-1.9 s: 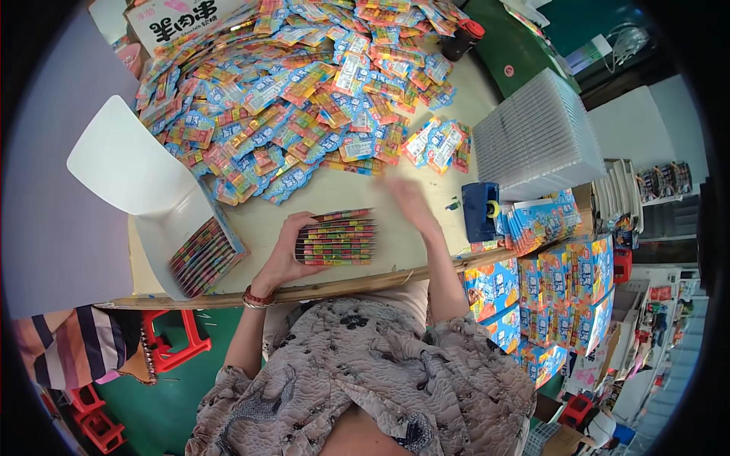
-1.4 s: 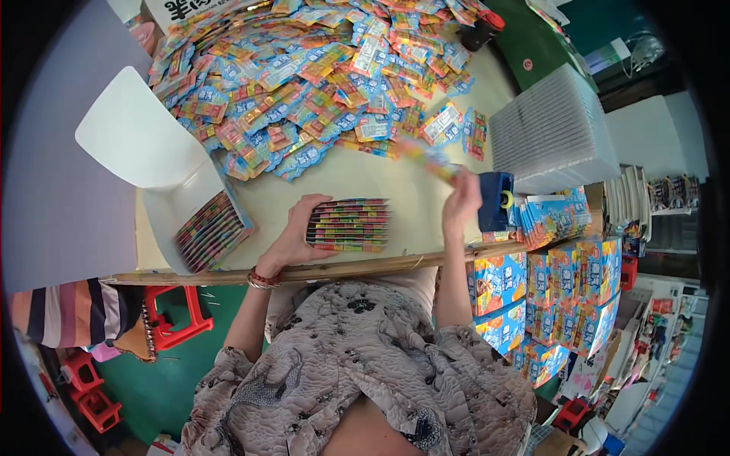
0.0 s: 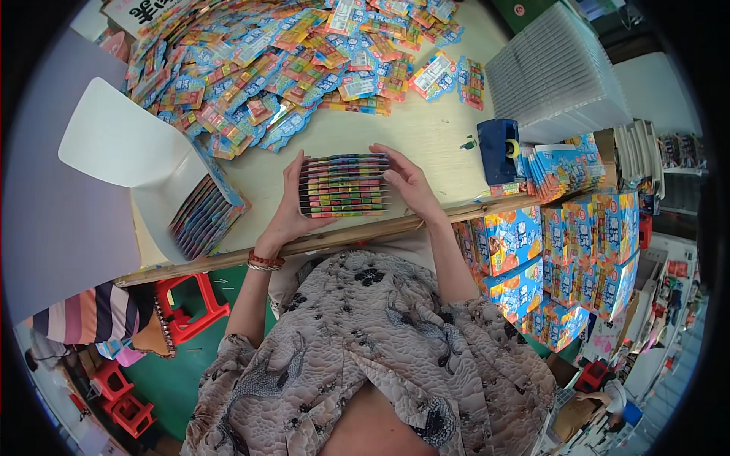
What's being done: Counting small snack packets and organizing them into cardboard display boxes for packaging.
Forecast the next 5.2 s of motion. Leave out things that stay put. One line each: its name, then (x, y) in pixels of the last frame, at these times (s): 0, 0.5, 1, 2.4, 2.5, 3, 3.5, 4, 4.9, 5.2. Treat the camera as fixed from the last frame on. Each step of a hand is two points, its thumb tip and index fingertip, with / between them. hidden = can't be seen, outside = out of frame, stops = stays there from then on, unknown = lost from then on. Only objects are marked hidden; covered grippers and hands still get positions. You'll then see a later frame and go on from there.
stack of colorful snack packets: (344, 186) (345, 184) (339, 193) (174, 171) (174, 172) (178, 171) (182, 167) (176, 171) (181, 163) (180, 165)
left hand: (336, 219)/(301, 150) (336, 217)/(301, 149) (332, 225)/(305, 173) (188, 201)/(147, 171) (189, 204)/(149, 170) (180, 194)/(152, 168) (163, 184)/(152, 172) (157, 181)/(145, 163) (166, 188)/(156, 170) (163, 189)/(161, 172)
right hand: (384, 173)/(376, 147) (385, 167)/(379, 143) (377, 169)/(369, 144) (202, 172)/(188, 169) (198, 173)/(188, 172) (195, 182)/(194, 178) (192, 134)/(188, 135) (196, 142)/(189, 145) (206, 138)/(209, 140) (208, 138)/(211, 142)

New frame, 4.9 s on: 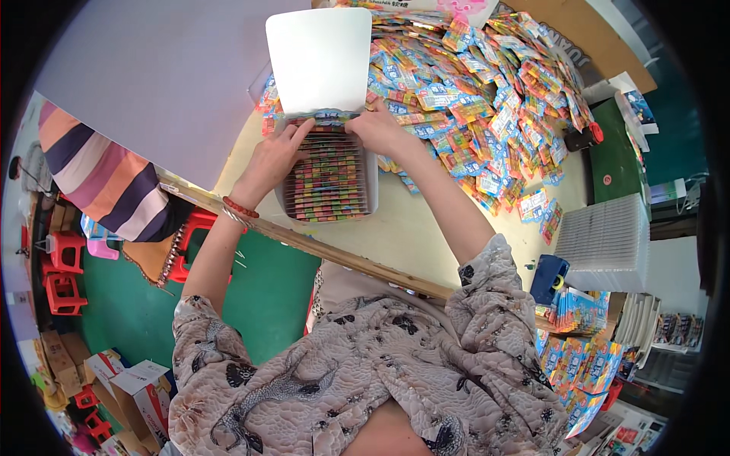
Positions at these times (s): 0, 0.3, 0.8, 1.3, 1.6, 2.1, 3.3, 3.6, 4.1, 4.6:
cardboard display box with lid: (327, 168) (327, 168) (327, 168) (332, 167) (357, 193) (484, 237) stops
left hand: (303, 147)/(308, 126) (296, 145)/(305, 130) (308, 137)/(307, 118) (316, 140)/(306, 104) (302, 191)/(304, 175) (443, 202)/(445, 196) (436, 188)/(445, 194) (451, 208)/(448, 201) (442, 218)/(444, 201) (437, 214)/(448, 199)
right hand: (358, 137)/(358, 140) (360, 138)/(359, 143) (355, 138)/(360, 143) (374, 140)/(377, 121) (412, 183)/(415, 161) (512, 258)/(523, 252) (516, 214)/(515, 210) (502, 193)/(499, 187) (477, 199)/(475, 189) (505, 234)/(507, 230)

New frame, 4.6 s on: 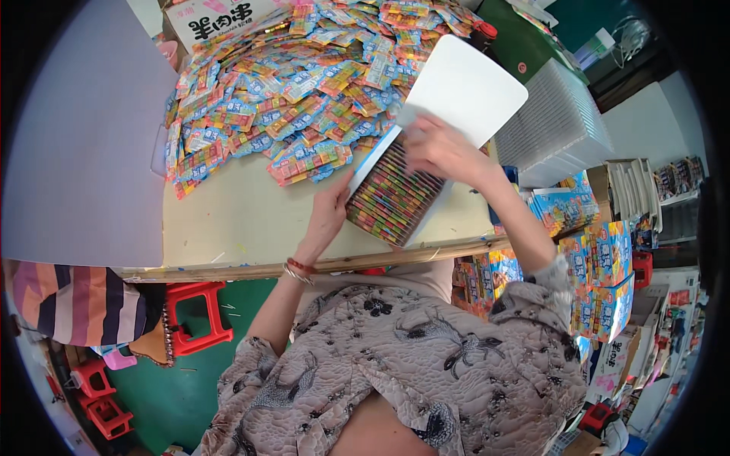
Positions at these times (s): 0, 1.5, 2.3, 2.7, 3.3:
cardboard display box with lid: (396, 190) (392, 171) (417, 182) (425, 182) (423, 178)
left hand: (348, 188)/(353, 168) (365, 136)/(368, 122) (394, 122)/(395, 119) (382, 162)/(390, 143) (380, 221)/(388, 192)
right hand: (420, 172)/(422, 167) (443, 159)/(446, 158) (452, 144)/(458, 132) (462, 193)/(455, 178) (449, 226)/(453, 199)

